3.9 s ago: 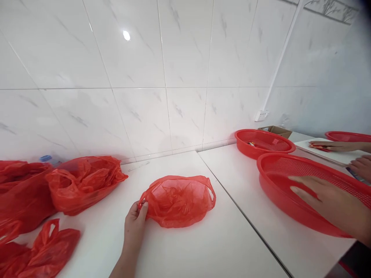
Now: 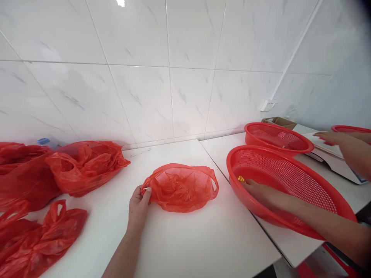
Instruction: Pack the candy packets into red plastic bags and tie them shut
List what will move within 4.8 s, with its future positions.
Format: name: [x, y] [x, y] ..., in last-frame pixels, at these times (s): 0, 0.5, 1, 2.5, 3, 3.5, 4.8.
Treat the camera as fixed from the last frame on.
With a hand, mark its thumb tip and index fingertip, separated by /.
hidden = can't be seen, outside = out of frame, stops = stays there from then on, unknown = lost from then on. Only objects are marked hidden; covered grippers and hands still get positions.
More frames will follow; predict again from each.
red plastic bag: [181, 188] [186, 187] [186, 188] [185, 186] stops
handful of candy packets: hidden hidden [241, 155] [179, 180] stops
dark red candy packet: hidden [267, 208] [267, 208] hidden hidden [248, 169] [176, 189]

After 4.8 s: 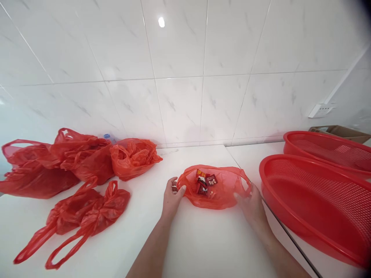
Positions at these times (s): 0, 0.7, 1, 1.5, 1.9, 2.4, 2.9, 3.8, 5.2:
red plastic bag: [214, 188] [212, 164] [216, 179] [214, 190] [211, 187] [210, 196] [210, 203] [210, 211] [216, 211]
left hand: [185, 185]/[179, 179] [180, 154]/[179, 152] [175, 152]/[173, 151] [206, 204]/[185, 178] [186, 175]/[187, 174] [189, 178]/[193, 181] [195, 183]/[195, 181] [194, 183]/[190, 191] [213, 194]/[213, 189]
right hand: [238, 195]/[249, 182] [253, 153]/[250, 154] [264, 159]/[258, 158] unknown

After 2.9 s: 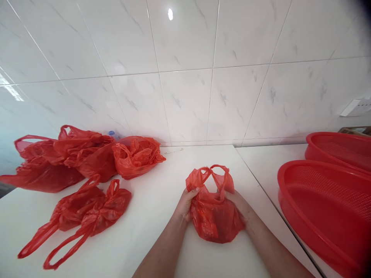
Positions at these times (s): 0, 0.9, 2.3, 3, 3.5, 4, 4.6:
red plastic bag: [216, 213] [215, 224] [222, 225] [216, 223] [217, 226] [216, 228] [215, 220]
left hand: [199, 189]/[199, 187] [198, 188]/[193, 197] [220, 204]/[220, 198] [202, 189]/[202, 186] [207, 194]/[210, 189] [202, 194]/[205, 190] [206, 193]/[207, 191]
right hand: [223, 190]/[218, 193] [219, 196]/[212, 201] [216, 192]/[214, 195] [224, 190]/[213, 192] [219, 196]/[213, 193] [211, 210]/[208, 197] [219, 198]/[217, 199]

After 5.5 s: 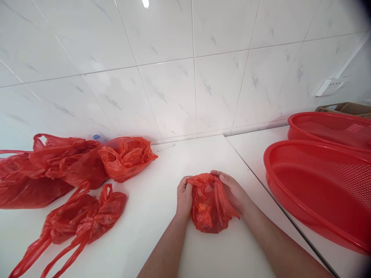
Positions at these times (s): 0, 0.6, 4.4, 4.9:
red plastic bag: [211, 204] [206, 190] hidden hidden
left hand: [194, 181]/[197, 182] [168, 180]/[171, 178] unknown
right hand: [219, 178]/[215, 175] [236, 172]/[238, 168] unknown

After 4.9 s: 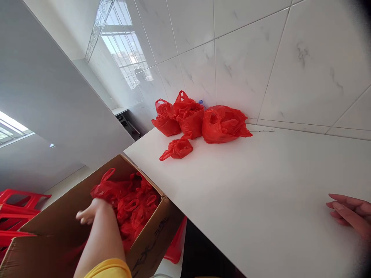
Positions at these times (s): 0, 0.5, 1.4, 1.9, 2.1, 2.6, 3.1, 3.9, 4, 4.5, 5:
red plastic bag: hidden hidden hidden hidden hidden hidden [254, 98] [313, 189] [315, 184] [307, 175] [302, 178]

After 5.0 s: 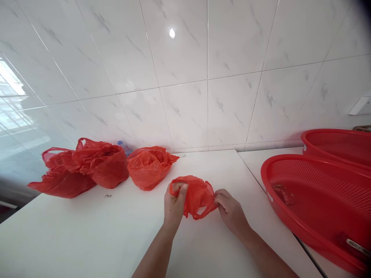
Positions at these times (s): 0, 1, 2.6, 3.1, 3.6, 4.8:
red plastic bag: [194, 196] [208, 211] [191, 203] [191, 204] [200, 198] [221, 214]
left hand: [185, 186]/[185, 184] [190, 208]/[195, 195] [158, 212]/[159, 198] [212, 232]/[221, 233] [190, 194]/[189, 175] [197, 200]/[196, 205]
right hand: [223, 204]/[219, 209] [221, 203]/[209, 190] [219, 205]/[217, 207] [221, 213]/[219, 219] unknown

